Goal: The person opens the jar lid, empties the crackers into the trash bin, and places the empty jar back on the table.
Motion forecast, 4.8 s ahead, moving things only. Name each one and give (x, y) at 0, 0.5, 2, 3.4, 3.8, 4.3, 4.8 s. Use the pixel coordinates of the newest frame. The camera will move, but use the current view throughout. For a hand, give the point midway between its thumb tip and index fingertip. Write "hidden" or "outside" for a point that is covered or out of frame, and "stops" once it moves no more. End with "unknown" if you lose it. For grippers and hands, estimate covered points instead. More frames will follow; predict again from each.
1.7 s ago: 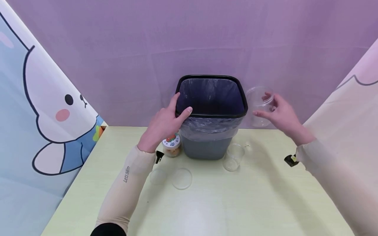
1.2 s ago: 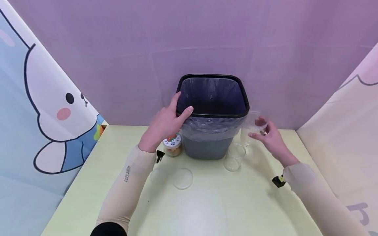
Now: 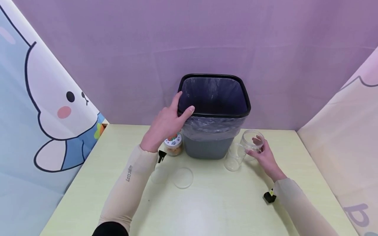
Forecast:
clear jar of crackers: (174, 149) (174, 149) (174, 149) (174, 151) (181, 162) (202, 183) (210, 188)
jar lid with tomato label: (173, 140) (173, 140) (173, 140) (172, 142) (180, 154) (202, 174) (210, 183)
left hand: (186, 98) (185, 101) (169, 134) (170, 143) (178, 155) (199, 176) (209, 185)
right hand: (252, 143) (253, 144) (255, 168) (224, 182) (220, 182) (213, 183) (210, 187)

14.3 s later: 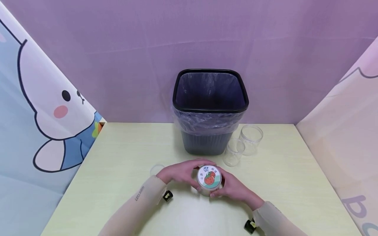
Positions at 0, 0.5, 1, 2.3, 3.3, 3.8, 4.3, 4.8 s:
jar lid with tomato label: (209, 177) (209, 177) (209, 177) (198, 163) (162, 146) (156, 148) stops
left hand: (207, 178) (207, 178) (208, 178) (197, 165) (160, 147) (154, 148) stops

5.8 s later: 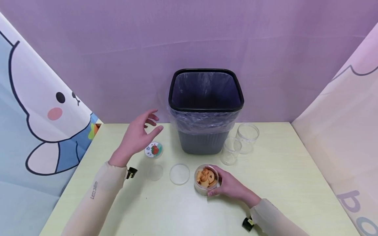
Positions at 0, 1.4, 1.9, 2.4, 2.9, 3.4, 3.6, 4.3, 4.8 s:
clear jar of crackers: (206, 180) (206, 179) (210, 178) (221, 177) (238, 169) (255, 155) (260, 149) (271, 126) (270, 107)
left hand: (159, 119) (178, 93) stops
right hand: (205, 180) (205, 180) (208, 179) (219, 177) (236, 168) (254, 155) (259, 149) (269, 126) (269, 106)

